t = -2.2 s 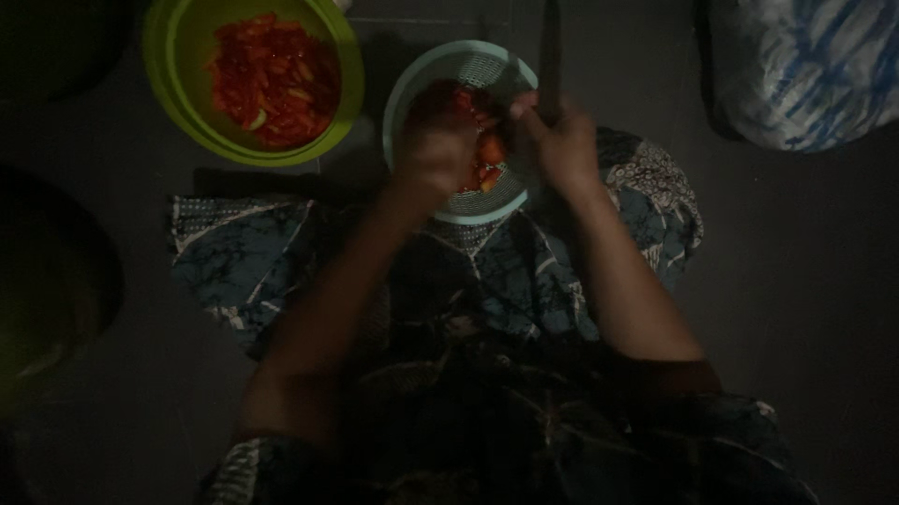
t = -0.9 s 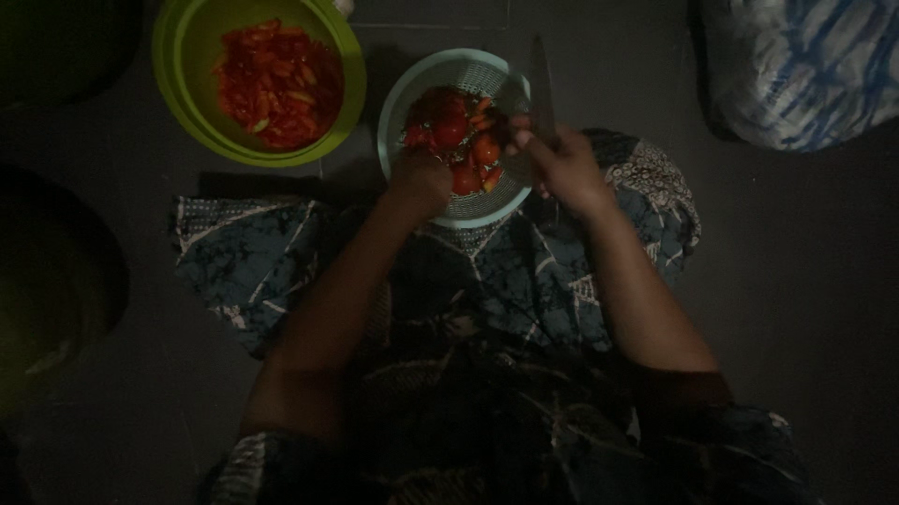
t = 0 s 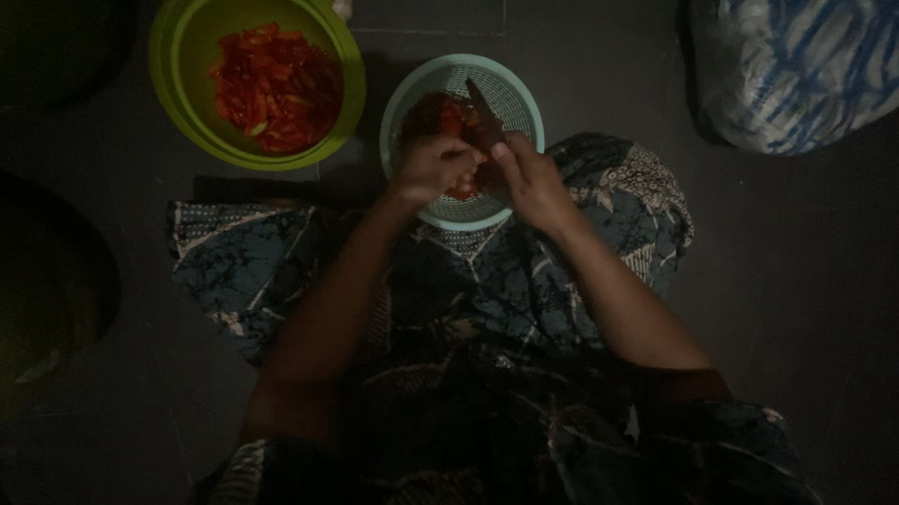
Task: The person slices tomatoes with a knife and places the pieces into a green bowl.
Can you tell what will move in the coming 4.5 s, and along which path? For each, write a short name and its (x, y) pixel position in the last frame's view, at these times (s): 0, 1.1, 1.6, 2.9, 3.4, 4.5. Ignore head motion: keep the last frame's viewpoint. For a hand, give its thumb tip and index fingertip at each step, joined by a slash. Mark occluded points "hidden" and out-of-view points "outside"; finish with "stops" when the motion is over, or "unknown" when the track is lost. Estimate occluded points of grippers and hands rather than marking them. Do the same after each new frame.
kitchen knife: (490, 126) (532, 121) hidden (517, 122) (513, 118) (535, 114)
left hand: (478, 155)/(478, 162) (473, 150)/(478, 151) (461, 144)/(463, 140) (282, 89)/(271, 81) (446, 157)/(441, 147) (375, 110)/(367, 87)
right hand: (498, 146)/(498, 154) (504, 145)/(508, 148) (471, 174)/(472, 152) (502, 148)/(501, 150) (493, 140)/(493, 140) (512, 147)/(508, 152)

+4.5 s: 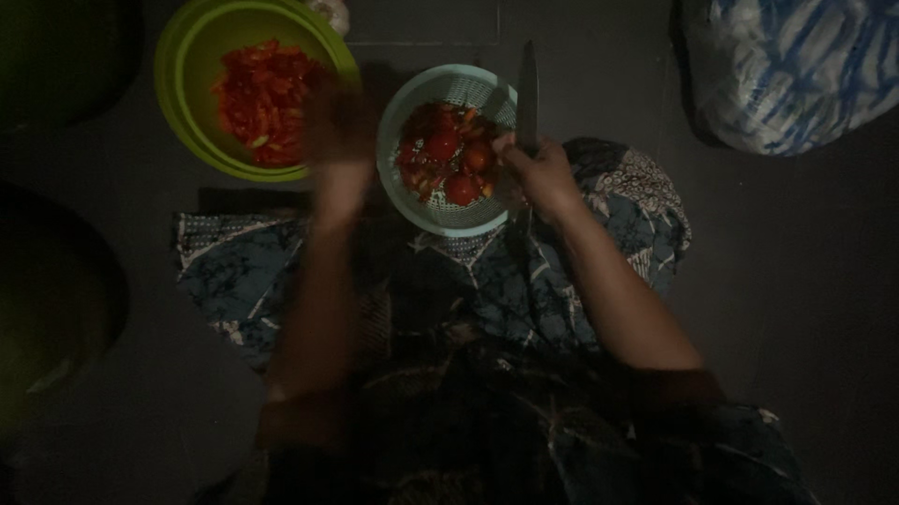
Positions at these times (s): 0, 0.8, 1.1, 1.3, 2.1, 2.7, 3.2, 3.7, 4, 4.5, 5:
kitchen knife: (527, 118) (509, 116) (511, 116) (506, 115) (499, 125) (518, 118) (510, 116) (507, 119) stops
left hand: (369, 116)/(360, 95) (397, 127)/(415, 117) (446, 140)/(449, 126) (457, 141)/(462, 130) (460, 141)/(460, 141) (463, 142)/(459, 140) (362, 117)/(352, 111) (421, 158)/(417, 149) (444, 150)/(439, 138) (464, 152)/(462, 142) (459, 152)/(456, 143)
right hand: (505, 150)/(501, 155) (490, 145)/(491, 135) (493, 140)/(487, 135) (489, 142)/(482, 147) (479, 159)/(477, 158) (494, 144)/(493, 150) (499, 152)/(491, 146) (492, 149)/(491, 144) (486, 153)/(483, 145) (476, 154)/(469, 150) (480, 147)/(474, 153)

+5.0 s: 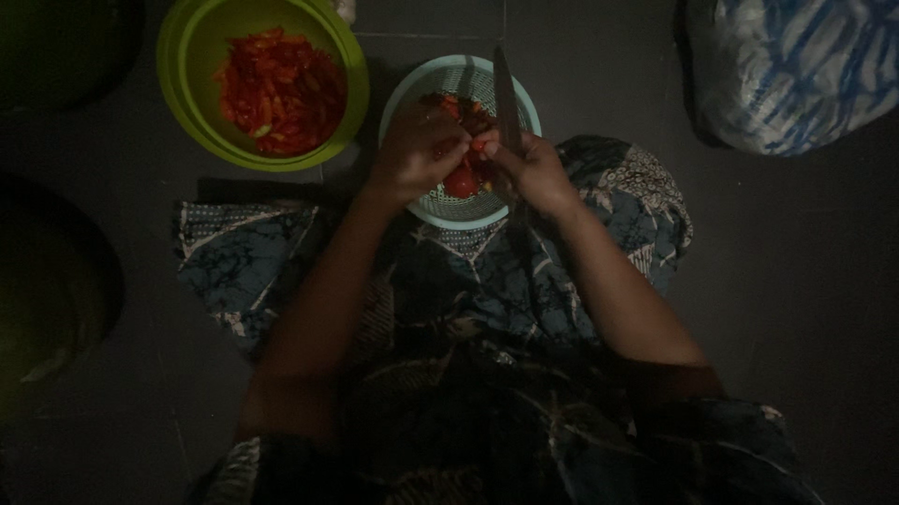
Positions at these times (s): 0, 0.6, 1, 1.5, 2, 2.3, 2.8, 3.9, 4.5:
kitchen knife: (508, 118) (506, 120) (520, 107) (461, 59) (502, 76) (516, 124) (523, 111) (504, 121) (548, 120)
left hand: (464, 147)/(462, 138) (468, 156)/(464, 153) (475, 146)/(473, 146) (428, 160)/(424, 150) (436, 149)/(428, 133) (463, 168)/(450, 167) (462, 134)/(458, 135) (479, 155)/(478, 135) (460, 139)/(471, 139)
right hand: (486, 143)/(479, 149) (484, 151)/(483, 161) (495, 144)/(495, 151) (437, 102)/(435, 89) (480, 115)/(475, 96) (498, 158)/(495, 144) (491, 140)/(491, 138) (482, 155)/(480, 153) (510, 133)/(509, 137)

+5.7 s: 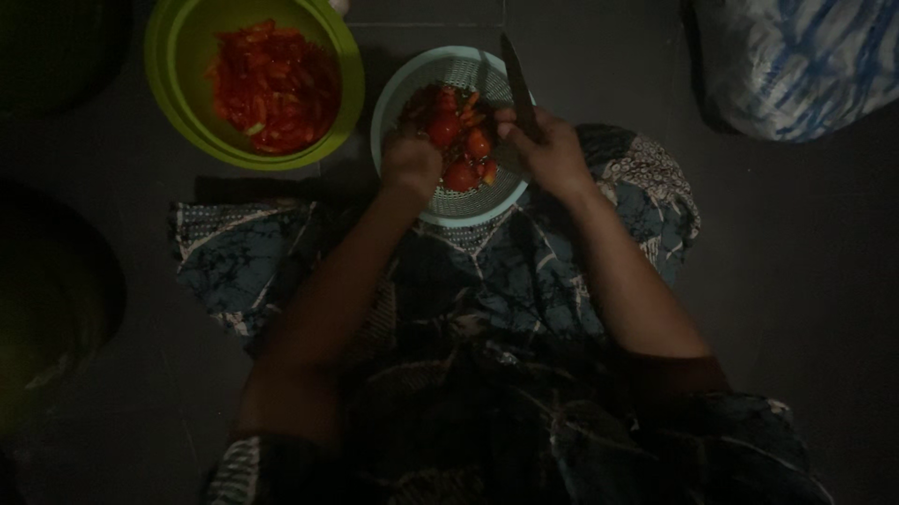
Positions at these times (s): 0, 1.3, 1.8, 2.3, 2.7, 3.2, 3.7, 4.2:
kitchen knife: (521, 101) (482, 88) (577, 61) (578, 79) (577, 75) (513, 117) (530, 104) (534, 107)
handful of red chili peppers: hidden hidden hidden hidden (441, 125) (471, 141) stops
left hand: (428, 156)/(424, 149) (411, 125)/(421, 113) (418, 137)/(423, 132) (436, 130)/(432, 117) (466, 127)/(465, 124) (482, 147)/(484, 127) (466, 152)/(474, 121) (458, 134)/(459, 119)
right hand: (500, 127)/(499, 116) (468, 122)/(463, 111) (547, 80)/(541, 74) (558, 105)/(544, 103) (553, 101)/(548, 86) (486, 151)/(487, 145) (497, 133)/(496, 131) (500, 133)/(499, 131)

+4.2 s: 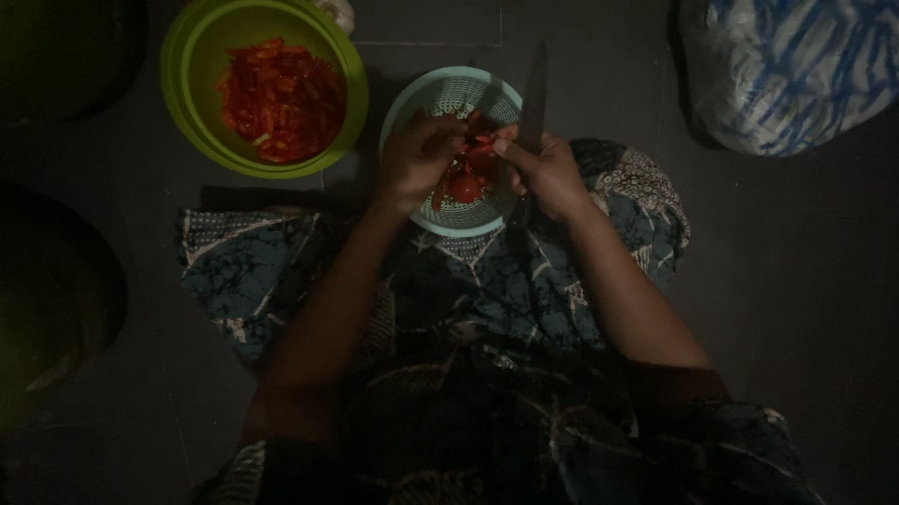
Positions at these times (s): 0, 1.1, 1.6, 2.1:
left hand: (458, 143)/(459, 129) (466, 145)/(474, 129) (473, 145)/(481, 133) (472, 150)/(482, 142)
right hand: (500, 143)/(498, 141) (494, 145)/(491, 168) (498, 143)/(492, 154) (511, 143)/(501, 154)

